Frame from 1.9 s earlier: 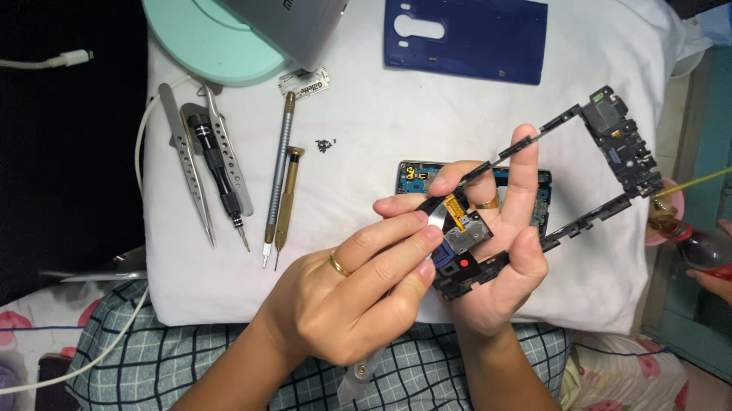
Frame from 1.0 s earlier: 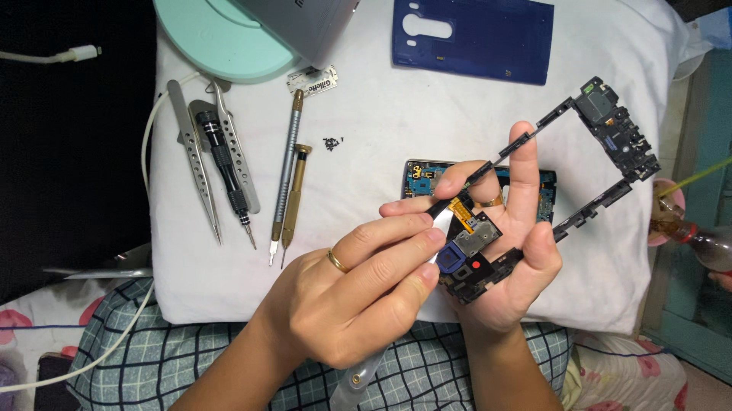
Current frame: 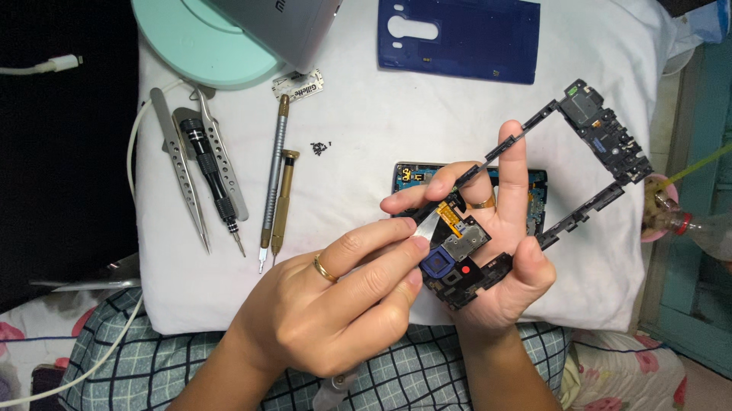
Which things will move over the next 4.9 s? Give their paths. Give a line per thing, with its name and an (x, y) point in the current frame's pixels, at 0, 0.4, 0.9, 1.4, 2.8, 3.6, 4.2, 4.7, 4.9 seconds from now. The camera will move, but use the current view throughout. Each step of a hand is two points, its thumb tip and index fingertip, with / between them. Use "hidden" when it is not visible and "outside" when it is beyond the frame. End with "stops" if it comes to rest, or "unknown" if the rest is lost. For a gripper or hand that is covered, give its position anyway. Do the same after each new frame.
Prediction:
black plastic phone midframe: (534, 194) (535, 224) (528, 262) (524, 262) (523, 273) (517, 261) (517, 258) (523, 268) (520, 262)
flat metal pry tool: (375, 313) (363, 308) (385, 323) (382, 324) (400, 320) (393, 318) (392, 317) (399, 315) (399, 315)
left hand: (411, 289)/(401, 293) (403, 280)/(387, 287) (414, 305)/(417, 299) (415, 299)/(411, 299) (431, 302)/(419, 305) (428, 300)/(413, 304) (425, 293)/(410, 302) (435, 296)/(416, 303) (432, 296)/(420, 302)
right hand: (531, 246)/(512, 134) (546, 278)/(508, 180) (485, 342)/(503, 211) (482, 349)/(499, 208) (448, 366)/(493, 223) (466, 365)/(490, 214) (468, 365)/(488, 212) (440, 366)/(497, 220) (458, 364)/(494, 221)

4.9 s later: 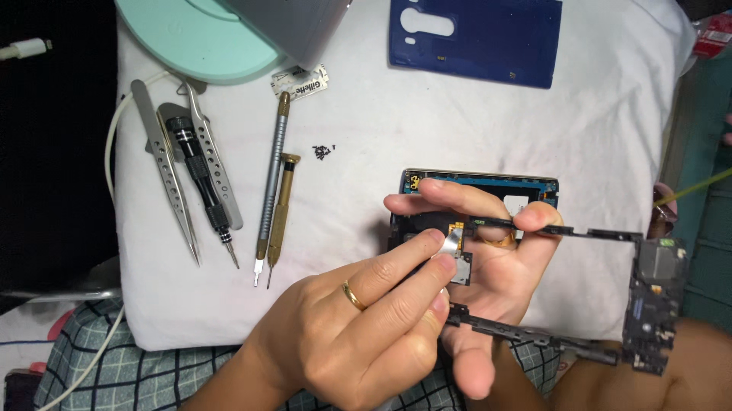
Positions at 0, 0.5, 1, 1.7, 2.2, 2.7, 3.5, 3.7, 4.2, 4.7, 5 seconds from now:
black plastic phone midframe: (540, 285) (539, 294) (537, 312) (536, 302) (535, 306) (533, 306) stops
flat metal pry tool: (406, 335) (407, 337) (406, 340) (410, 336) (407, 342) (404, 346) (398, 347) (397, 348) (394, 350) (388, 350) (386, 349)
left hand: (444, 316)/(428, 319) (444, 313)/(426, 321) (443, 335)/(431, 318) (444, 342)/(435, 317) (440, 328)/(435, 317) (431, 330)/(437, 311) (425, 332)/(423, 312) (426, 335)/(425, 314) (429, 312)/(417, 306) (431, 309)/(419, 302) (433, 310)/(420, 297)
right hand: (471, 394)/(511, 236) (453, 398)/(516, 240) (435, 396)/(514, 251) (450, 392)/(515, 248) (439, 402)/(514, 247) (439, 406)/(514, 249) outside/(504, 248) outside/(507, 248) outside/(505, 248) (432, 410)/(506, 248) outside/(504, 249)

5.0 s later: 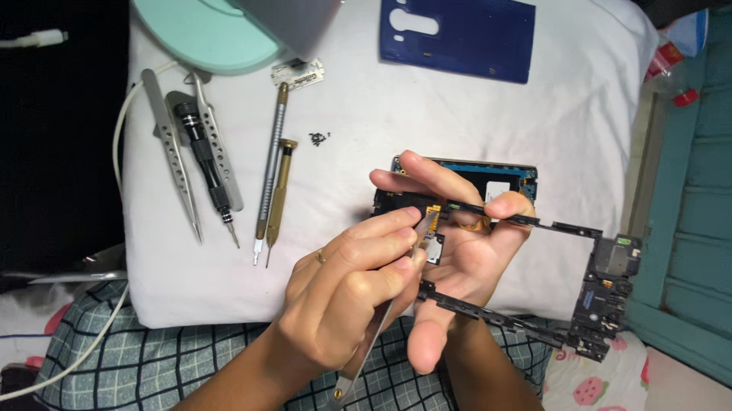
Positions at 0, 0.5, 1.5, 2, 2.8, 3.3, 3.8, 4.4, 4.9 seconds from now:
black plastic phone midframe: (504, 269) (510, 271) (517, 272) (516, 274) (513, 273) (516, 276) (516, 255) (520, 233) (504, 212)
flat metal pry tool: (377, 316) (380, 315) (391, 321) (382, 316) (373, 317) (370, 316) (361, 296) (346, 285) (316, 200)
left hand: (419, 279)/(407, 268) (420, 281)/(411, 269) (427, 288)/(427, 268) (428, 269)/(410, 275) (421, 265)/(407, 274) (418, 266)/(406, 274) (408, 255)/(399, 264) (392, 260)/(379, 266) (393, 239)/(346, 209)
right hand: (421, 371)/(482, 222) (428, 371)/(487, 222) (432, 369)/(488, 225) (431, 371)/(490, 226) (422, 371)/(490, 228) (424, 373)/(494, 231) (451, 353)/(482, 209) (495, 323)/(459, 185) (578, 214)/(425, 192)

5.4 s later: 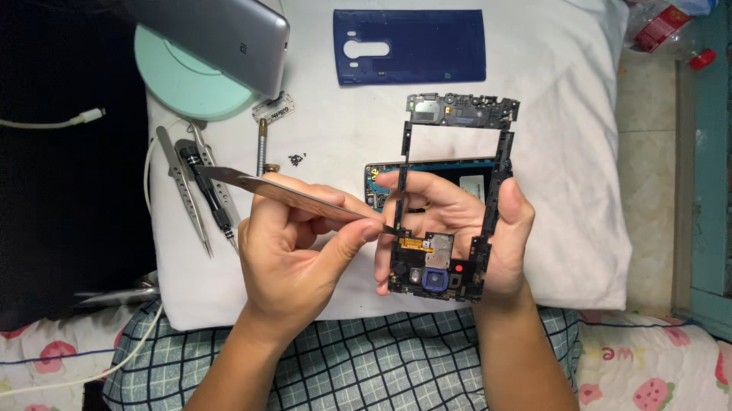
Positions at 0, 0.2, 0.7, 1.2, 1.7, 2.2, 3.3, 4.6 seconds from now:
black plastic phone midframe: (451, 198) (448, 198) (440, 200) (440, 201) (440, 199) (467, 194) (479, 193) (481, 196)
flat metal pry tool: (297, 199) (300, 192) (308, 184) (314, 181) (315, 182) (301, 192) (309, 214) (293, 227)
left hand: (372, 228)/(334, 209) (370, 229)/(334, 205) (369, 227)/(335, 198) (366, 216)/(337, 190) (370, 221)/(343, 196) (367, 231)/(323, 189) (346, 229)/(341, 218) (346, 243)/(330, 232)
right hand: (510, 185)/(379, 186) (505, 185)/(377, 188) (498, 185)/(370, 192) (498, 191)/(373, 187) (498, 186)/(372, 183) (528, 199)/(401, 152) (541, 212)/(419, 146) (542, 218)/(426, 151)

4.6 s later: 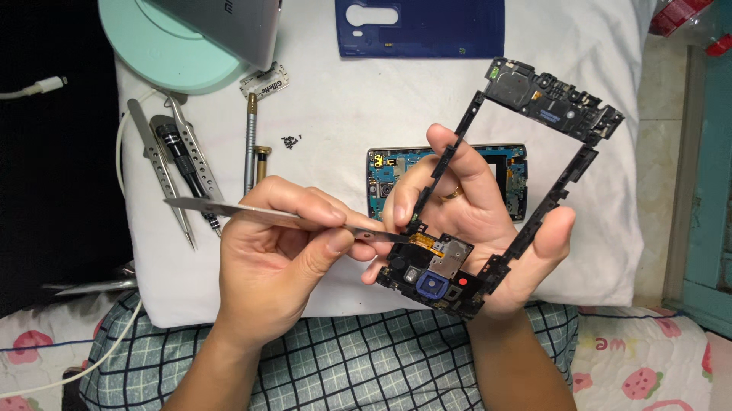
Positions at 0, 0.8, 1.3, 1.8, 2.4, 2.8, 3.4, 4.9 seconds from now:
black plastic phone midframe: (499, 190) (522, 209) (516, 206) (509, 204) (507, 202) (508, 203) (506, 202) (502, 201)
left hand: (348, 239)/(330, 227) (348, 225)/(331, 214) (348, 226)/(329, 214) (348, 229)/(332, 213) (349, 229)/(333, 214) (349, 225)/(334, 212) (350, 225)/(332, 212) (353, 229)/(337, 218)
right hand: (568, 216)/(437, 137) (573, 293)/(484, 146) (570, 276)/(473, 147) (570, 261)/(454, 146) (564, 259)/(455, 141) (564, 274)/(473, 141) (562, 271)/(466, 142) (560, 249)/(457, 137)

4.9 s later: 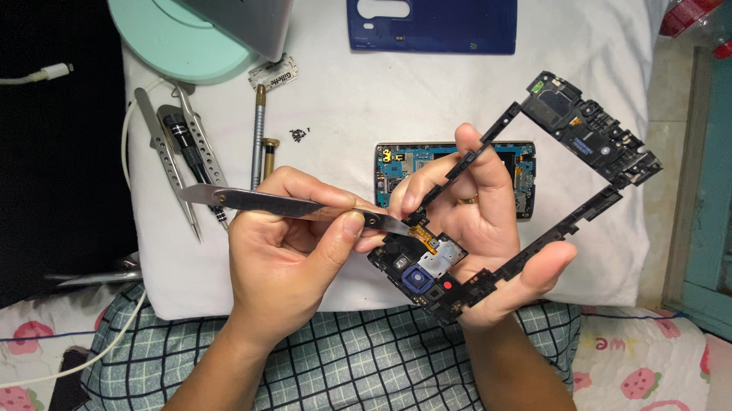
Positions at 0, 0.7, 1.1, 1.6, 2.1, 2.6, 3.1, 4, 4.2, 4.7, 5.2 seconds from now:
black plastic phone midframe: (512, 199) (510, 198) (512, 198) (510, 196) (517, 196) (499, 175) (503, 181) (485, 183) (494, 187) (480, 188) (485, 187)
flat metal pry tool: (295, 208) (297, 207) (302, 208) (303, 202) (310, 203) (304, 198) (305, 198) (305, 199) (303, 205) (296, 198) (299, 204)
left hand: (360, 224)/(345, 213) (364, 227)/(349, 214) (365, 227)/(347, 213) (362, 221)/(355, 211) (367, 222)/(359, 209) (360, 212)/(355, 198) (357, 216)/(351, 200) (357, 219)/(357, 208) (357, 224)/(355, 211) (352, 224)/(350, 211) (358, 228)/(356, 215)
right hand: (571, 248)/(468, 134) (569, 254)/(463, 139) (575, 257)/(464, 136) (567, 242)/(459, 133) (576, 258)/(477, 133) (563, 207)/(449, 115) (565, 225)/(458, 121) (554, 213)/(434, 126) (563, 224)/(452, 130) (546, 217)/(425, 133) (553, 214)/(440, 129)

